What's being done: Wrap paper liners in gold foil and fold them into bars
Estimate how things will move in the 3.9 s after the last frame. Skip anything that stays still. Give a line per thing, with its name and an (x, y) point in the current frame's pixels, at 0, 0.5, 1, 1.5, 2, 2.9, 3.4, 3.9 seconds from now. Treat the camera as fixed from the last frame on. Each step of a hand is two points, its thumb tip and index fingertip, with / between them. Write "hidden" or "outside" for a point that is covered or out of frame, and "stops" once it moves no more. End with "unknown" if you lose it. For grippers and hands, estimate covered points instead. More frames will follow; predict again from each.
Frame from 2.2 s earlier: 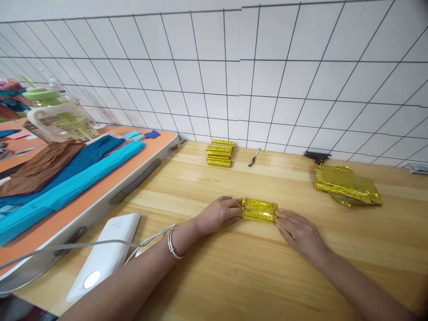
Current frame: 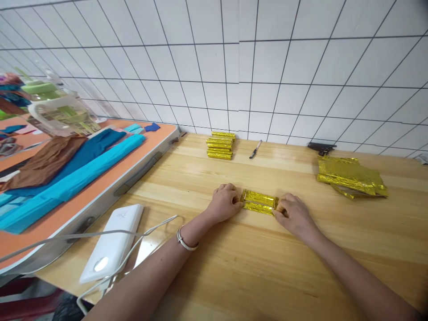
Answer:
left hand: (242, 203)/(238, 205) (240, 204)/(245, 206) (244, 211)/(254, 210) (241, 208)/(250, 210) (239, 212)/(249, 212) (239, 208)/(245, 206) (242, 208)/(245, 209) (244, 204)/(245, 206)
right hand: (277, 211)/(280, 216) (279, 213)/(277, 211) (273, 220)/(260, 212) (287, 226)/(273, 216) (284, 224)/(275, 217) (282, 217)/(277, 218) (281, 214)/(279, 216) (281, 211)/(280, 213)

